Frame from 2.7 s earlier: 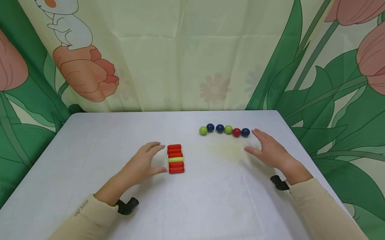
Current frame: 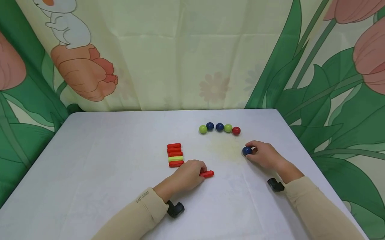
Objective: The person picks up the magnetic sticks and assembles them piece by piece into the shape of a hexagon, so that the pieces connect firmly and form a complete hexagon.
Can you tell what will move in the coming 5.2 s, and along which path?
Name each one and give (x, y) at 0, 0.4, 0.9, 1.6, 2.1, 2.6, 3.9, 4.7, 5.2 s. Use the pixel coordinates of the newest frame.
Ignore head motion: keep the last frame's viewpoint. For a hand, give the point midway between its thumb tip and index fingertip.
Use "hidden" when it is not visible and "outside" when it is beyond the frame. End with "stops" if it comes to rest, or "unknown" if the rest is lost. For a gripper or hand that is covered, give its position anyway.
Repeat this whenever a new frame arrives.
red magnetic stick: (207, 174) (216, 168) (222, 162) (226, 161) (228, 161) (228, 161) (232, 162) (234, 161) (235, 161)
dark blue magnetic ball: (247, 151) (245, 157) (242, 161) (240, 162) (240, 163) (239, 163) (244, 163) (247, 162) (248, 161)
left hand: (207, 177) (216, 171) (222, 165) (227, 163) (229, 162) (228, 162) (229, 162) (209, 134) (207, 126)
right hand: (248, 152) (246, 159) (243, 162) (241, 163) (240, 164) (239, 163) (239, 165) (242, 164) (243, 164)

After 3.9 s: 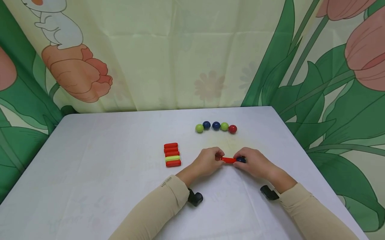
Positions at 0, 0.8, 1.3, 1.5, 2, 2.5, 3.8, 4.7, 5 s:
lime green magnetic ball: (199, 129) (199, 129) (200, 128) (200, 128) (199, 132) (204, 144) (218, 159) stops
left hand: (226, 161) (205, 133) (204, 125) (204, 126) (202, 130) (208, 143) (222, 160) (224, 160) (220, 157)

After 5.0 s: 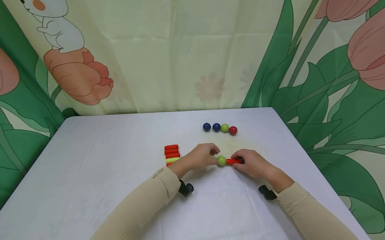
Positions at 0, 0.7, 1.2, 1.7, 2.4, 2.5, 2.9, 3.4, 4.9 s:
red magnetic stick: (233, 161) (236, 161) (238, 162) (239, 162) (238, 161) (238, 161) (239, 162) (241, 163) (242, 164)
dark blue magnetic ball: (241, 161) (243, 160) hidden hidden hidden hidden (253, 176) (254, 177) (254, 179)
lime green magnetic ball: (221, 161) (224, 159) (226, 159) (228, 158) (229, 158) (229, 158) (231, 158) (234, 158) (235, 157)
red magnetic stick: (170, 165) (170, 165) (170, 165) (174, 166) (178, 170) (179, 171) (193, 169) (211, 160) (226, 157)
left hand: (221, 159) (184, 159) (174, 167) (175, 169) (179, 172) (180, 173) (194, 170) (212, 160) (226, 157)

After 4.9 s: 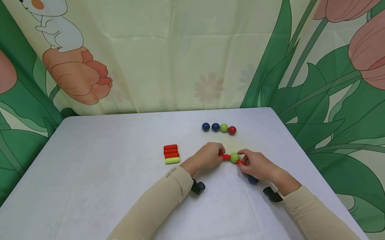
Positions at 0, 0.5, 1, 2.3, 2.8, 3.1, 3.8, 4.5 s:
red magnetic stick: (242, 165) (246, 172) (247, 173) stops
lime green magnetic ball: (235, 157) (238, 159) (239, 159) stops
dark blue magnetic ball: (206, 127) (206, 127) (206, 127) (206, 130) (205, 138) (207, 142) (213, 154) (217, 155)
left hand: (225, 157) (228, 157) (219, 150) (209, 129) (209, 139) (210, 143) (218, 155) (222, 158)

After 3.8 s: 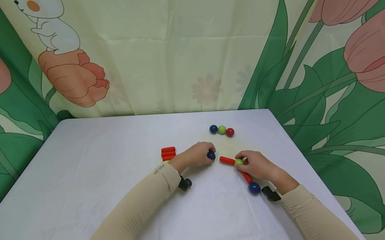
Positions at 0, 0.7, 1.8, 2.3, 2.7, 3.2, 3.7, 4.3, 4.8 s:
dark blue magnetic ball: (254, 188) (254, 188) (246, 195) (246, 195) (246, 195) (243, 196) (243, 196) (243, 196) (246, 196)
lime green magnetic ball: (239, 163) (239, 163) (241, 170) (241, 170) (241, 171) (241, 171) hidden hidden hidden
dark blue magnetic ball: (211, 156) (215, 158) (220, 154) (220, 154) (221, 153) (219, 159) stops
lime green magnetic stick: (166, 163) (166, 163) (166, 163) (166, 163) (166, 163) (166, 163) (171, 163) (171, 163) (176, 166)
left hand: (216, 158) (220, 160) (192, 156) (176, 159) (172, 161) (172, 161) (172, 162) (172, 164) (177, 167)

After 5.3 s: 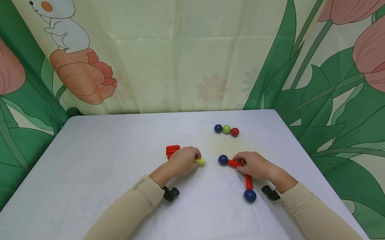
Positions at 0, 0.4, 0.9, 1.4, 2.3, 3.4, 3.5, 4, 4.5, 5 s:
red magnetic stick: (249, 181) (248, 181) (248, 182) (248, 183) (248, 183) (248, 187) stops
dark blue magnetic ball: (250, 195) (249, 195) (249, 196) (248, 197) (245, 197) (241, 199) stops
red magnetic stick: (235, 163) (235, 163) (235, 163) (236, 164) (238, 163) (244, 170) (245, 171) stops
dark blue magnetic ball: (223, 160) (223, 159) (224, 159) (225, 159) (228, 157) (232, 158) (233, 159) stops
lime green magnetic stick: (200, 161) (210, 161) (212, 160) (214, 160) (216, 158) (221, 157) stops
left hand: (201, 163) (211, 162) (215, 161) (217, 161) (214, 159) (197, 148) (199, 146) (212, 133) (222, 129) (222, 131)
right hand: (236, 167) (237, 167) (237, 167) (238, 168) (240, 167) (234, 160) (235, 160) stops

